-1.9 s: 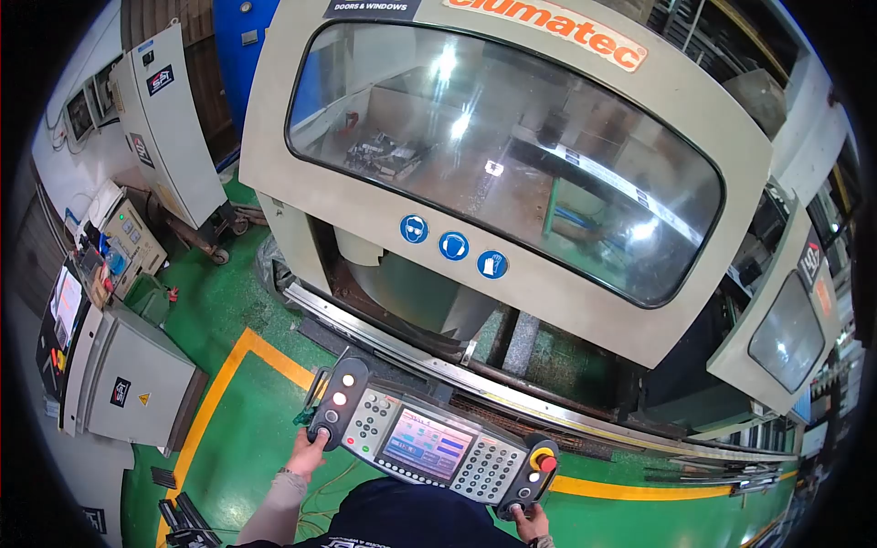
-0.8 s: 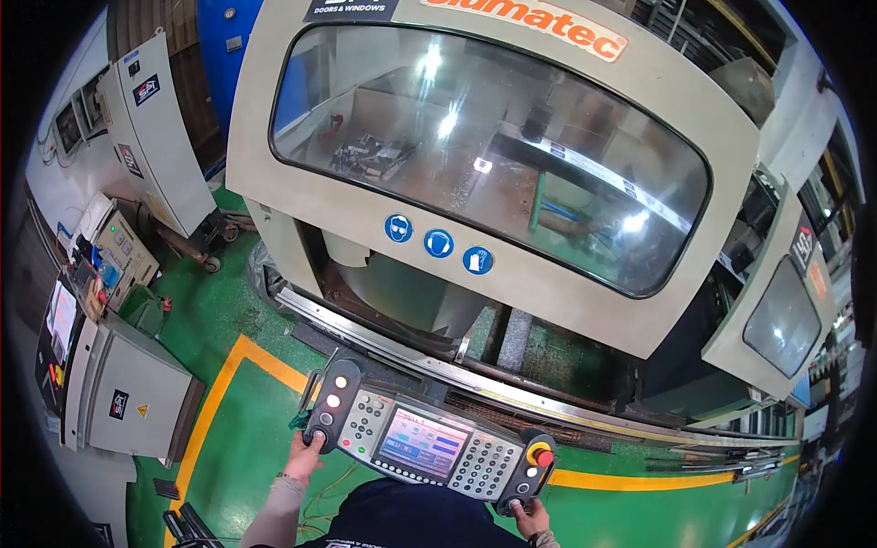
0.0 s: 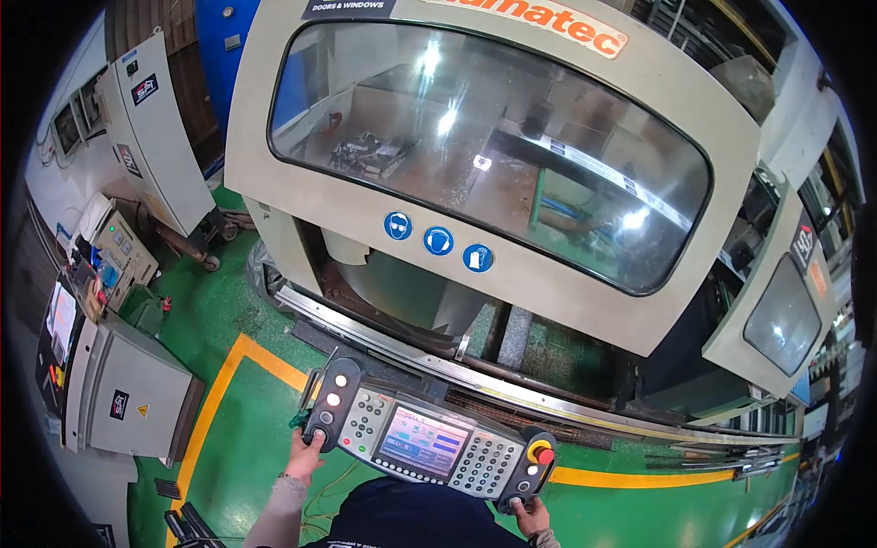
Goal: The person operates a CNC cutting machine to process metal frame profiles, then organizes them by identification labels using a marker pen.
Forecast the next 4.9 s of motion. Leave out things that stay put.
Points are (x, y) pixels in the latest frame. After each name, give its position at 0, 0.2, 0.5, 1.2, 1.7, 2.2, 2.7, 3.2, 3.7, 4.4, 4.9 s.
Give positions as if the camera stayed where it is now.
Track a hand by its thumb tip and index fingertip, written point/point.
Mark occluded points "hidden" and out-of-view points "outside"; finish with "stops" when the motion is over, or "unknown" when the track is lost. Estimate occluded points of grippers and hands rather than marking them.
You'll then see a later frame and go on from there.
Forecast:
green air blow gun with hose: (299, 418) (299, 418) (299, 418) (299, 418) (299, 418) (299, 418) (299, 418) (299, 418) (291, 418) (480, 461) (569, 397)
left hand: (320, 434)/(310, 427) (320, 435)/(308, 427) (318, 431)/(313, 425) (321, 433)/(310, 426) (317, 433)/(301, 426) (320, 434)/(305, 426) (320, 436)/(306, 427) (300, 421)/(282, 416) (285, 411)/(281, 416) (478, 499)/(476, 465) (452, 518)/(448, 501)
right hand: (513, 503)/(523, 500) (512, 503)/(524, 501) (514, 501)/(523, 502) (517, 502)/(525, 502) (516, 504)/(525, 504) (514, 504)/(524, 504) (515, 504)/(524, 507) (514, 502)/(519, 501) (520, 502)/(544, 501) (446, 466)/(469, 444) (575, 399)/(567, 392)

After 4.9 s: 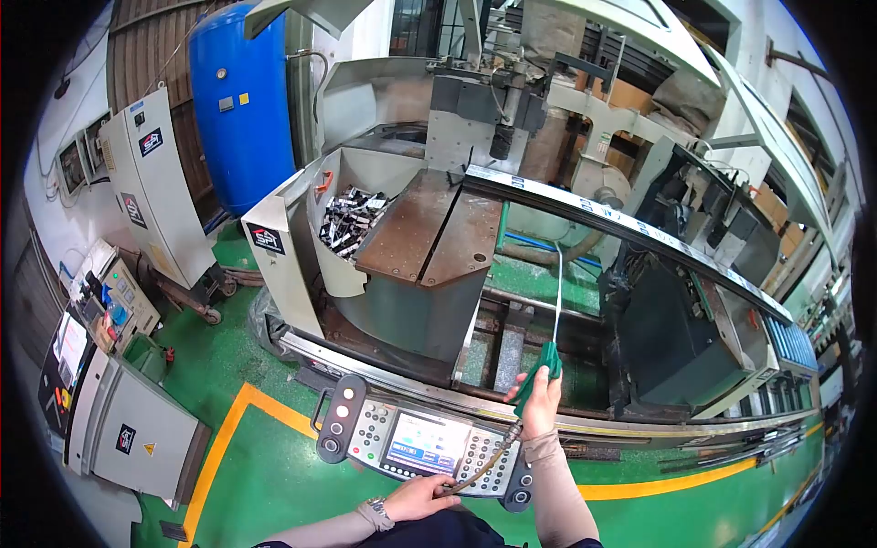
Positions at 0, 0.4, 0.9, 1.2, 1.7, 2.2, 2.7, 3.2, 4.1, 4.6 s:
green air blow gun with hose: (543, 370) (544, 368) (561, 357) (542, 320) (417, 209) (417, 202) (424, 350) (450, 449) (706, 390) (453, 240)
left hand: (457, 500)/(453, 486) (464, 500)/(465, 492) (482, 507)/(482, 497) (455, 504)/(458, 493) (299, 447)/(301, 445) (274, 423)/(278, 424) (328, 475)/(335, 464) (389, 527)/(397, 513) (383, 518)/(383, 516) (333, 485)/(331, 478)
right hand: (546, 367)/(540, 365) (546, 368)/(540, 363) (565, 358)/(556, 355) (546, 317)/(537, 321) (408, 217)/(430, 208) (410, 214)/(432, 201) (424, 378)/(448, 339) (450, 478)/(470, 434) (701, 393)/(715, 385) (455, 258)/(469, 236)

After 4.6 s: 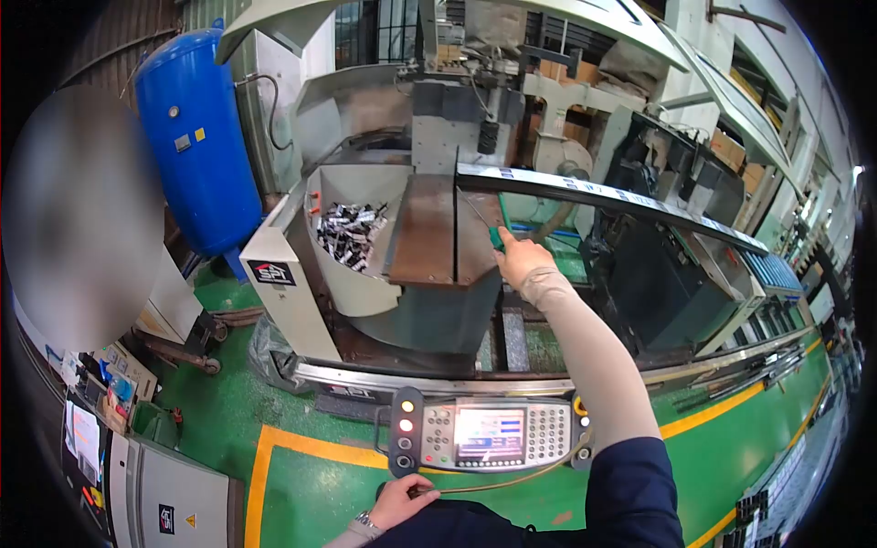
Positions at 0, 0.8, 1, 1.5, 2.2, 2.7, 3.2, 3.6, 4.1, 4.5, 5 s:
long metal profile with white labeled film: (580, 189) (580, 189) (580, 189) (580, 189) (580, 189) (580, 189) (580, 189) (580, 189) (580, 189) (580, 189) (600, 203)
green air blow gun with hose: (496, 238) (509, 224) (533, 254) (407, 393) (297, 376) (403, 450) (442, 428) hidden hidden hidden hidden
left hand: (436, 495)/(430, 490) (349, 461)/(348, 458) (351, 462)/(352, 456) (352, 465)/(356, 456) (319, 421)/(329, 422) (384, 458)/(377, 456) (586, 505)/(581, 502) (674, 413)/(672, 411) (699, 292)/(692, 291) (638, 204)/(617, 215) (623, 206)/(621, 207)
right hand: (502, 254)/(507, 232) (501, 234)/(517, 221) (522, 265)/(538, 246) (411, 414)/(418, 381) (328, 449)/(332, 408) outside outside (648, 506)/(646, 508) (664, 501)/(661, 504) (713, 459)/(710, 462) (666, 462)/(661, 471)

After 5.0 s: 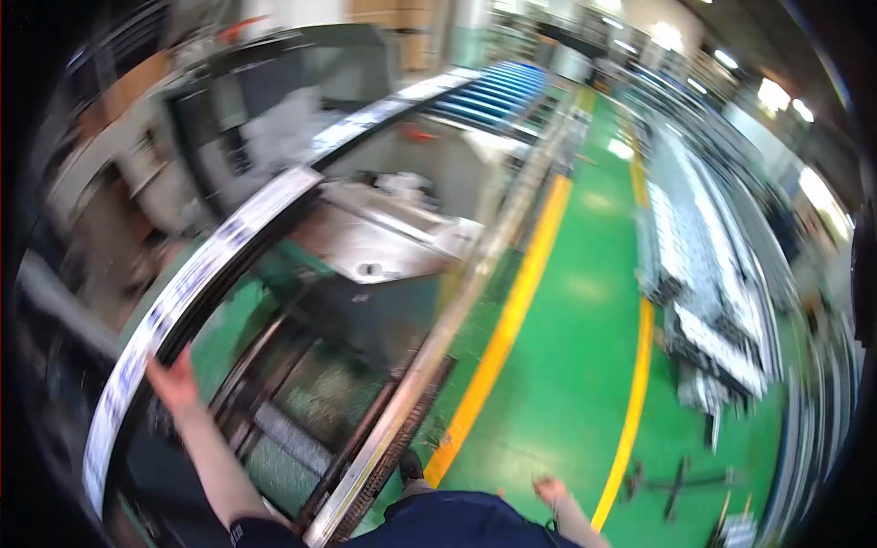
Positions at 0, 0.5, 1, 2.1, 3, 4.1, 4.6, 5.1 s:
long metal profile with white labeled film: (148, 342) (268, 459) (631, 496) (788, 481) hidden hidden hidden hidden
left hand: (151, 351)/(158, 335) outside/(360, 537) (673, 533)/(692, 505) (796, 491)/(795, 490) unknown
right hand: (529, 482)/(535, 482) (551, 516)/(552, 509) outside outside unknown

